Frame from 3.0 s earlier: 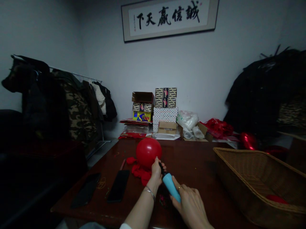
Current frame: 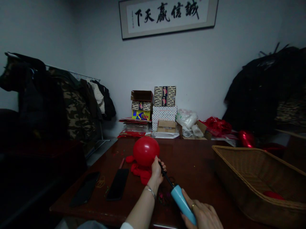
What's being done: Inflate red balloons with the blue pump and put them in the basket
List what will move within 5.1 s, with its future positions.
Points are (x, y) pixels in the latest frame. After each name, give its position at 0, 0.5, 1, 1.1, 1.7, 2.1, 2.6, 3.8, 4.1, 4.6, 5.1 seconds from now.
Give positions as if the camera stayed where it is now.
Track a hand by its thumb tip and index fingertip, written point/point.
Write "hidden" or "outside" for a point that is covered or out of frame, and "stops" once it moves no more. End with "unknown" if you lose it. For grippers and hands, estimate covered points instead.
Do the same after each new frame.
red inflated balloon: (146, 151) (148, 152) (148, 151) (148, 151) (146, 151) (152, 151) (153, 153) (177, 164) (179, 171) (165, 175) (169, 168)
blue hand pump: (182, 202) (173, 187) (176, 193) (179, 195) (196, 177) (200, 180) (202, 181) (208, 191) stops
right hand: (187, 214)/(182, 193) (179, 196)/(174, 179) (183, 203)/(177, 185) (186, 207)/(180, 188) (198, 183)/(199, 173) (202, 186)/(203, 177) (205, 188)/(205, 178) (167, 176)/(166, 160) (168, 177)/(166, 160) (166, 178)/(172, 154) (161, 177)/(168, 159)

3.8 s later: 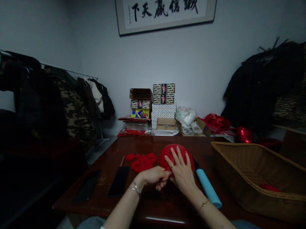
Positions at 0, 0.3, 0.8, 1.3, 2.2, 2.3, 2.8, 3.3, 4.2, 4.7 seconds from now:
red inflated balloon: (176, 160) (178, 167) (165, 172) (169, 164) (162, 166) (164, 165) (157, 165) (156, 168) stops
left hand: (171, 173)/(164, 180) (160, 164)/(160, 163) (159, 170)/(165, 162) (161, 168)/(161, 159) (155, 164)/(159, 154) (157, 166)/(161, 157) (161, 160)/(167, 151) (158, 161)/(162, 156) stops
right hand: (167, 172)/(165, 156) (168, 173)/(166, 157) (166, 174)/(171, 151) (161, 174)/(167, 155) (161, 179)/(165, 158) (160, 177)/(166, 156) (157, 174)/(170, 145) (158, 176)/(165, 152) (175, 194)/(172, 189) (176, 193)/(172, 195)

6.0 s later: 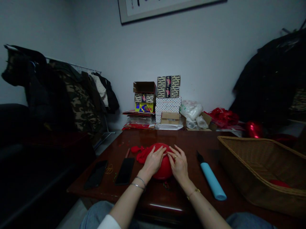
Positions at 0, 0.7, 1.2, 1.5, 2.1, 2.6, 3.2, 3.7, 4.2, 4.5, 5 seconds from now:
red inflated balloon: (162, 162) (163, 162) (164, 163) (164, 163) (164, 162) (163, 161) (164, 153) (167, 152) (164, 156) (163, 161) (164, 163)
left hand: (164, 155)/(167, 149) (163, 156)/(168, 152) (164, 158)/(169, 152) (165, 159)/(170, 153) (165, 155)/(168, 149) (163, 154)/(165, 143) (162, 153)/(164, 142) (160, 154)/(166, 149) (160, 157)/(167, 154) stops
right hand: (170, 155)/(166, 152) (169, 157)/(165, 157) (171, 154)/(169, 146) (172, 153)/(170, 146) (168, 156)/(172, 144) (162, 155)/(162, 146) (163, 153)/(160, 151) (166, 154)/(161, 154) (167, 156)/(161, 158) (167, 158)/(161, 160) (165, 157)/(159, 158)

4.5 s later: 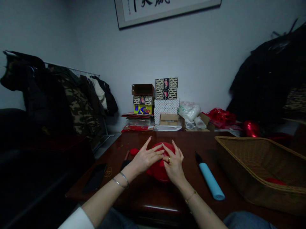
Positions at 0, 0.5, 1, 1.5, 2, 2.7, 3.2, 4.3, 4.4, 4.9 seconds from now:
red inflated balloon: (161, 162) (162, 164) (162, 167) (161, 170) (160, 170) (160, 171) (159, 170) (161, 168) stops
left hand: (159, 159)/(165, 157) (158, 156)/(164, 155) (160, 160)/(165, 160) (160, 162)/(165, 161) (160, 158)/(160, 160) (154, 164)/(148, 169) (156, 153)/(156, 144) (157, 162)/(165, 158) (158, 163)/(167, 160) (157, 164)/(167, 162)
right hand: (165, 159)/(159, 162) (163, 159)/(158, 160) (166, 161)/(161, 165) (166, 163)/(161, 168) (161, 163)/(158, 167) (163, 163)/(159, 162) (167, 162)/(157, 156) (165, 159)/(162, 150) (164, 159)/(159, 154) (166, 162)/(162, 162)

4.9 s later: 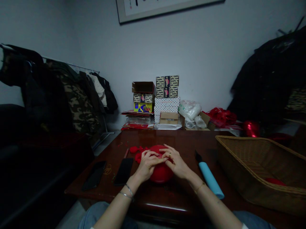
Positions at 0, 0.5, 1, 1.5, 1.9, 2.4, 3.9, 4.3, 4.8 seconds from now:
red inflated balloon: (160, 165) (159, 166) (160, 169) (158, 169) (157, 169) (157, 166) (153, 170) stops
left hand: (156, 162)/(167, 160) (154, 160)/(161, 166) (153, 153)/(154, 147) (154, 153)/(154, 153) (156, 154)/(157, 155) (154, 158)/(154, 158) (149, 161)/(150, 161) (149, 158)/(148, 154) (156, 157)/(152, 152)
right hand: (166, 160)/(162, 161) (163, 168)/(167, 169) (161, 156)/(155, 151) (157, 154)/(158, 148) (154, 157)/(152, 156) (153, 160)/(152, 161) (157, 159)/(155, 159) (157, 156)/(154, 155) (159, 157)/(154, 154)

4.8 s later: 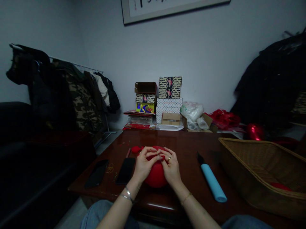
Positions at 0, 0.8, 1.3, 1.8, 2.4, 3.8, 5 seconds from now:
left hand: (160, 157)/(155, 152) (155, 157)/(156, 154) (154, 158)/(159, 151) (154, 161)/(163, 155) (156, 160)/(160, 157) (157, 156)/(155, 150) (156, 157)/(159, 154)
right hand: (162, 157)/(157, 154) (162, 159)/(160, 155) (165, 158)/(162, 151) (160, 159)/(159, 155) (162, 158)/(162, 160) (160, 159)/(158, 159) (159, 159)/(159, 159)

